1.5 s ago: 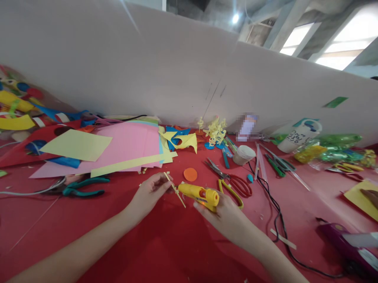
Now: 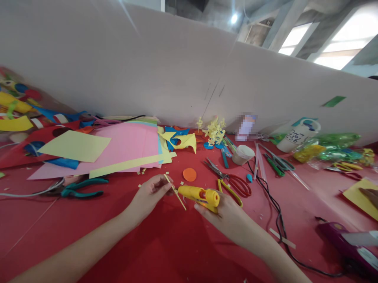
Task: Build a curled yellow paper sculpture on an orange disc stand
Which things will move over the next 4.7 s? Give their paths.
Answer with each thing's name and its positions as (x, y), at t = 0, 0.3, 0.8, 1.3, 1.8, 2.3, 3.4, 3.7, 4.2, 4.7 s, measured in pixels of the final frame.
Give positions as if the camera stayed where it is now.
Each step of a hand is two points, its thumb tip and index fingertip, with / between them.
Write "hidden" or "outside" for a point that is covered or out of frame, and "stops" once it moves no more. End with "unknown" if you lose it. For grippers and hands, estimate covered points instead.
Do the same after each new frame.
yellow hot glue gun: (201, 196) (201, 196) (202, 197) (202, 197) (203, 197) (203, 197) (204, 197) (204, 197) (206, 196) (286, 173)
right hand: (199, 205)/(194, 201) (199, 205)/(194, 201) (199, 205)/(193, 199) (199, 204)/(194, 199) (199, 205)/(194, 201) (200, 205)/(194, 200) (202, 205)/(195, 200) (201, 205)/(196, 202) (204, 204)/(196, 198) (275, 168)/(270, 172)

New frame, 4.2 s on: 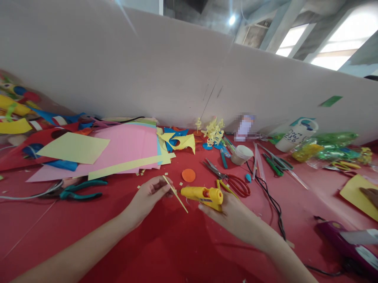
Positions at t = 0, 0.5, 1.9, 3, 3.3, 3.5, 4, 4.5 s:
thin rolled yellow paper stick: (175, 194) (176, 195) (181, 199) (183, 213) stops
yellow hot glue gun: (204, 197) (284, 173) hidden (275, 187) stops
left hand: (173, 186)/(173, 186) (173, 185)/(173, 187) (175, 190)/(176, 190) (182, 200)/(183, 203) (181, 201)/(181, 204) (182, 200)/(181, 205) (182, 199)/(182, 203) (183, 202)/(181, 207)
right hand: (203, 205)/(195, 198) (273, 168)/(268, 172) unknown

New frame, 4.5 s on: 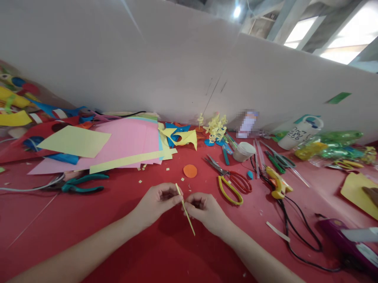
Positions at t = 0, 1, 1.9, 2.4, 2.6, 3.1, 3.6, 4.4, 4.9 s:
left hand: (184, 197)/(182, 201) (184, 197)/(183, 201) (183, 196)/(183, 198) (182, 193)/(184, 200) (181, 191)/(182, 197) (180, 191)/(183, 198) (181, 192)/(186, 194) (184, 199)/(184, 200) (186, 204)/(186, 202)
right hand: (182, 205)/(185, 213) (181, 205)/(186, 210) (186, 203)/(182, 212) (183, 203)/(187, 210) (185, 199)/(186, 209) (187, 198)/(180, 208) (186, 200)/(180, 208) (183, 209)/(188, 210) (184, 205)/(187, 209)

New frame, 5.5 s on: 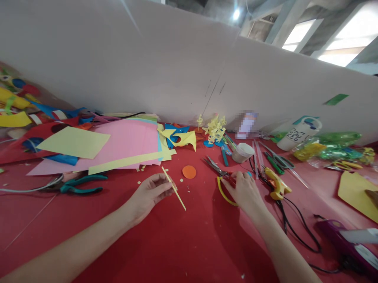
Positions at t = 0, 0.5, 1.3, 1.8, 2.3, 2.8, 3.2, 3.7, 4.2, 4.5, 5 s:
thin rolled yellow paper stick: (174, 189) (173, 187) (176, 194) (174, 186) (159, 164) (171, 173) (175, 179) (175, 184) (170, 188) (171, 190) (176, 193)
scissors with red and yellow handles: (226, 178) (225, 178) (226, 178) (224, 181) (213, 193) (202, 205) (202, 204) (203, 204) (200, 202) (221, 175) (222, 173)
left hand: (173, 184)/(170, 182) (170, 182)/(169, 178) (177, 189)/(177, 186) (172, 183)/(171, 178) (156, 166)/(151, 165) (166, 174)/(163, 175) (173, 183)/(169, 180) (174, 185)/(174, 186) (176, 184)/(173, 190) (174, 182)/(174, 188) (179, 185)/(180, 189)
right hand: (224, 179)/(233, 179) (225, 183)/(229, 187) (225, 181)/(233, 180) (228, 178)/(212, 188) unknown

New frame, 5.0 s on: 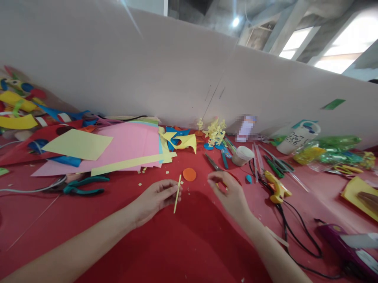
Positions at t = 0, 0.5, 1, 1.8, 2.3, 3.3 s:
thin rolled yellow paper stick: (177, 194) (179, 178) (192, 167) (189, 164) (191, 165) (180, 161)
yellow hot glue gun: (277, 188) (277, 188) (277, 188) (289, 182) (294, 180) (202, 167)
left hand: (180, 186)/(181, 191) (183, 174)/(185, 181) (188, 175)/(191, 169) (191, 169)/(189, 168) (189, 171)/(190, 169) (179, 167)/(180, 167)
right hand: (212, 180)/(208, 176) (194, 175)/(190, 174) (192, 173)/(189, 172) (246, 166)/(249, 171) (289, 179)/(295, 184) (202, 176)/(203, 176)

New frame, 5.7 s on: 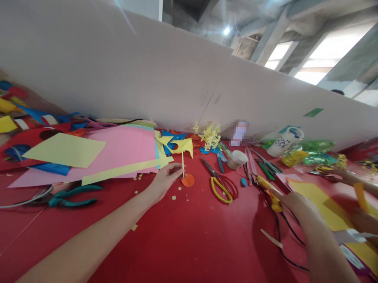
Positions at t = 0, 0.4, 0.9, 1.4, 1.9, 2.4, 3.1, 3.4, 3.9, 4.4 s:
thin rolled yellow paper stick: (183, 165) (183, 165) (185, 168) (190, 169) (192, 171) (191, 172) (189, 173) stops
left hand: (183, 170)/(184, 169) (183, 173)/(183, 170) (185, 177)/(184, 174) (188, 180)/(188, 178) (185, 179)/(186, 175) (185, 186)/(187, 178) stops
right hand: (267, 186)/(284, 195) (199, 177)/(192, 173) (197, 178)/(192, 175) (192, 176)/(189, 174) (194, 173)/(192, 174) (191, 175)/(190, 176) (189, 177)/(188, 178) (189, 177)/(188, 178) (187, 179)/(187, 179) (187, 180)/(187, 182)

